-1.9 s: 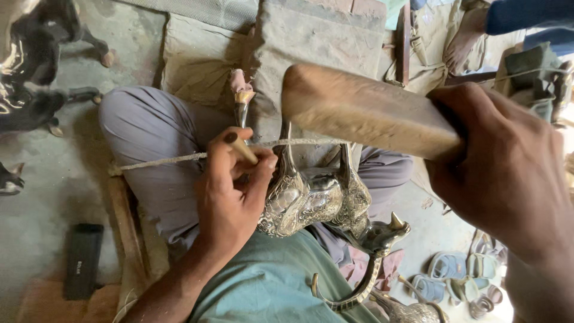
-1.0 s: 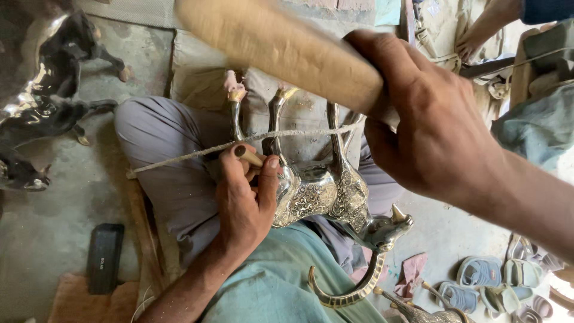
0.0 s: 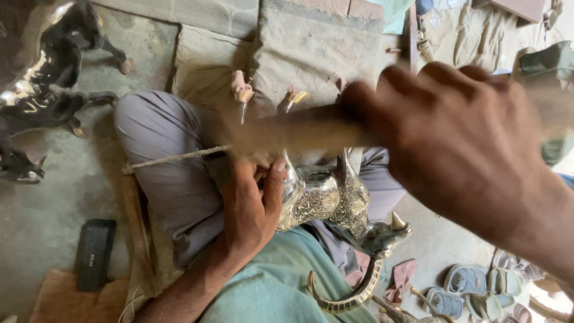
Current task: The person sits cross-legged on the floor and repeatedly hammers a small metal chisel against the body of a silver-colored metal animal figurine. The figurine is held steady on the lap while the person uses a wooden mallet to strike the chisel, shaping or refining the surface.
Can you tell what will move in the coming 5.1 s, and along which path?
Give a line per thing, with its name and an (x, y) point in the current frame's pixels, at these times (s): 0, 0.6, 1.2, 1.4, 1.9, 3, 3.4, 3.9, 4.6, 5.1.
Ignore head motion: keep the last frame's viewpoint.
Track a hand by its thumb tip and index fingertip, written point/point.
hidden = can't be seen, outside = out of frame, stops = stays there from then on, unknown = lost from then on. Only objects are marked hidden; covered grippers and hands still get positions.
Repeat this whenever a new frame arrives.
flat wooden mallet: (377, 121) (324, 97) (380, 102) (395, 126) (375, 114) (361, 129) (373, 132) (427, 177) (466, 143) (434, 132)
small metal chisel: (261, 161) (262, 165) (279, 167) (278, 170) (279, 166) (279, 173) (282, 169) (287, 163) (326, 161) (324, 157)
left hand: (281, 165)/(273, 163) (284, 168)/(267, 163) (298, 175)/(284, 168) (296, 174)/(279, 169) (298, 173)/(285, 166) (296, 177)/(285, 173) (296, 178)/(282, 162) (306, 168)/(293, 157) (333, 176)/(331, 152) (330, 172)/(327, 150)
right hand: (389, 97)/(366, 78) (395, 114)/(365, 85) (416, 134)/(415, 82) (422, 129)/(403, 83) (405, 115)/(392, 89) (409, 131)/(395, 110) (411, 139)/(405, 99) (456, 175)/(441, 141) (429, 185)/(440, 157) (409, 172)/(417, 148)

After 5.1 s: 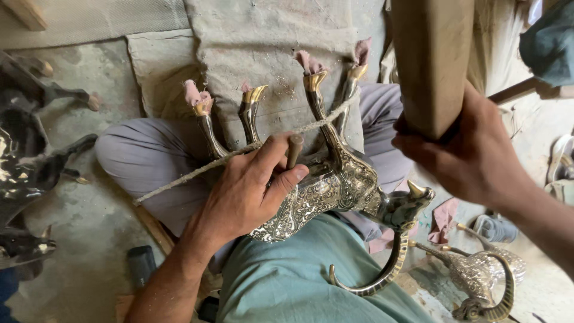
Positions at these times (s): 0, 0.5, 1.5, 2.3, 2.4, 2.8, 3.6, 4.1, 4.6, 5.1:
flat wooden mallet: (432, 76) (399, 78) (360, 133) (409, 157) (419, 140) (359, 132) (343, 155) (333, 149) (352, 182) (337, 178)
small metal chisel: (293, 154) (294, 155) (294, 163) (282, 172) (284, 174) (287, 182) (286, 185) (285, 186) (283, 190) (281, 194)
left hand: (304, 170)/(295, 144) (304, 171)/(296, 143) (305, 177)/(294, 156) (296, 188)/(285, 164) (298, 188)/(287, 162) (298, 195)/(292, 173) (298, 198)/(293, 179) (293, 201)/(287, 182) (289, 209)/(291, 188) (295, 203)/(284, 191)
right hand: (409, 135)/(415, 102) (386, 135)/(392, 112) (398, 153)/(397, 127) (400, 212)/(406, 151) (404, 214)/(411, 141) (384, 196)/(383, 148) (385, 175)/(385, 147) (382, 181)/(375, 146) (395, 194)/(390, 164) (382, 217)/(387, 174)

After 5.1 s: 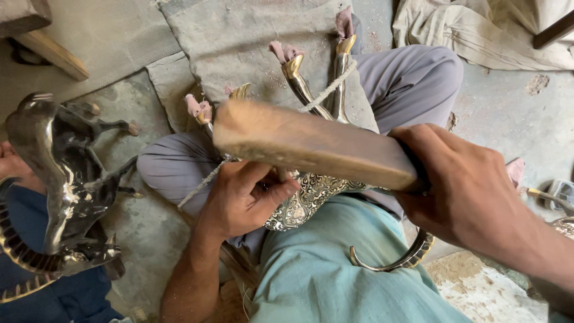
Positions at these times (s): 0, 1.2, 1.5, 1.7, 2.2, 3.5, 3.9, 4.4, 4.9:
flat wooden mallet: (345, 153) (334, 123) (330, 156) (330, 160) (340, 149) (341, 127) (325, 130) (329, 134) (337, 129)
small metal chisel: (283, 176) (291, 178) (292, 181) (295, 181) (301, 181) (278, 170) (290, 172) (295, 172) (288, 171)
left hand: (298, 183)/(286, 173) (299, 193)/(296, 168) (303, 192)/(298, 174) (304, 195)/(302, 177) (309, 199)/(300, 177) (293, 185)/(285, 166) (298, 184)/(288, 174) (302, 183)/(289, 174) (298, 187)/(296, 170)
right hand: (401, 187)/(399, 139) (367, 183)/(378, 140) (379, 185)/(385, 151) (383, 190)/(388, 155) (379, 198)/(388, 149) (396, 171)/(386, 116) (394, 147)/(381, 110) (379, 151)/(363, 107) (396, 139)/(380, 116)

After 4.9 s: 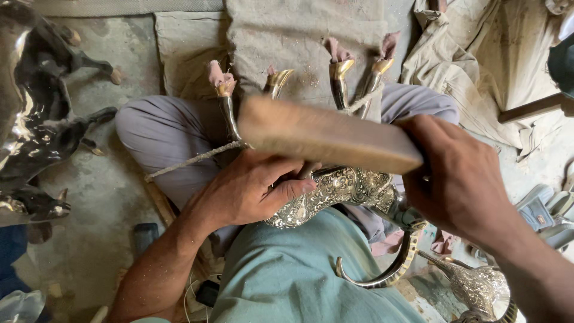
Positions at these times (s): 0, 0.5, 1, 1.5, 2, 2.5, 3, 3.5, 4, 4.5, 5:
flat wooden mallet: (350, 142) (393, 106) (367, 132) (425, 78) (354, 129) (342, 118) (360, 127) (383, 97) (359, 127) (391, 77) (375, 120)
small metal chisel: (306, 170) (271, 147) (308, 167) (313, 161) (309, 166) (309, 164) (311, 163) (314, 153) (313, 158) (319, 156) (318, 157)
left hand: (315, 189)/(312, 171) (286, 164)/(273, 155) (319, 182)/(308, 166) (312, 186)/(316, 160) (316, 183)/(320, 168) (316, 188)/(298, 176) (318, 185)/(308, 169) (321, 176)/(313, 156) (321, 177)/(308, 166) (316, 180)/(323, 153) (321, 182)/(327, 157)
right hand: (403, 166)/(396, 142) (394, 168)/(413, 134) (404, 143)/(404, 118) (392, 148)/(397, 123) (389, 142)/(385, 121) (394, 148)/(390, 120) (412, 153)/(408, 126) (396, 144)/(408, 111) (402, 142)/(399, 122) (401, 143)/(400, 116) (405, 140)/(395, 121)

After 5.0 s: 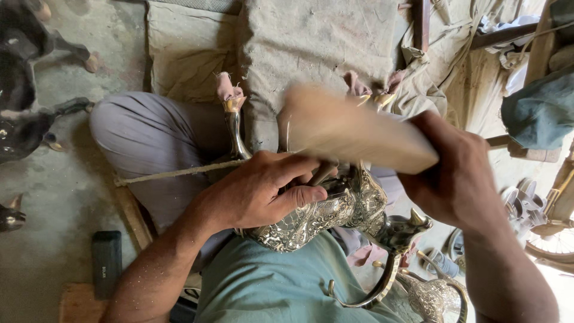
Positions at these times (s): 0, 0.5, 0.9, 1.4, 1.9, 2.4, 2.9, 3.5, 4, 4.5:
flat wooden mallet: (372, 139) (360, 150) (373, 147) (371, 158) (369, 155) (374, 148) (423, 109) (383, 120) (381, 127) (353, 155)
small metal chisel: (321, 173) (318, 178) (318, 175) (313, 184) (316, 182) (316, 178) (321, 176) (317, 179) (317, 182) (313, 188)
left hand: (324, 199)/(329, 173) (323, 199)/(308, 187) (320, 200)/(333, 163) (322, 203)/(317, 184) (326, 202)/(330, 180) (323, 204)/(328, 179) (316, 203)/(329, 178) (318, 207)/(333, 173) (315, 210)/(331, 182) (315, 214)/(328, 184)
right hand: (399, 161)/(392, 143) (401, 163)/(400, 150) (404, 169)/(405, 156) (406, 167)/(408, 154) (405, 169)/(408, 151) (410, 166)/(408, 157) (401, 164)/(406, 143) (385, 165)/(387, 148) (388, 171)/(384, 158) (400, 164)/(390, 148)

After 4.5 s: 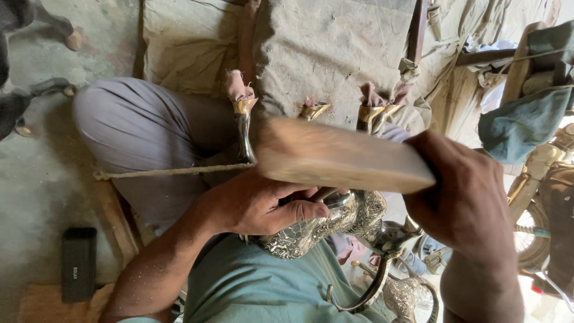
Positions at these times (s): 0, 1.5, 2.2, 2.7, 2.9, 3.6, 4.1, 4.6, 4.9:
flat wooden mallet: (359, 161) (427, 152) (437, 155) (428, 153) (424, 148) (493, 161) (388, 194) (475, 167) (399, 201)
small metal chisel: (322, 194) (154, 233) (186, 254) (232, 221) (251, 225) (307, 204) (304, 211) (307, 211) (298, 219)
left hand: (324, 222)/(338, 191) (173, 232)/(161, 211) (218, 260)/(191, 233) (264, 233)/(235, 201) (278, 237)/(255, 213) (301, 230)/(304, 195) (301, 232)/(299, 204) (304, 238)/(303, 204) (298, 241)/(301, 204)
right hand: (404, 174)/(398, 158) (387, 163)/(387, 166) (394, 169)/(395, 170) (386, 164)/(386, 165) (383, 163)/(385, 166) (427, 209)/(465, 184) (416, 215)/(437, 178) (428, 209)/(467, 173) (426, 213)/(440, 184)

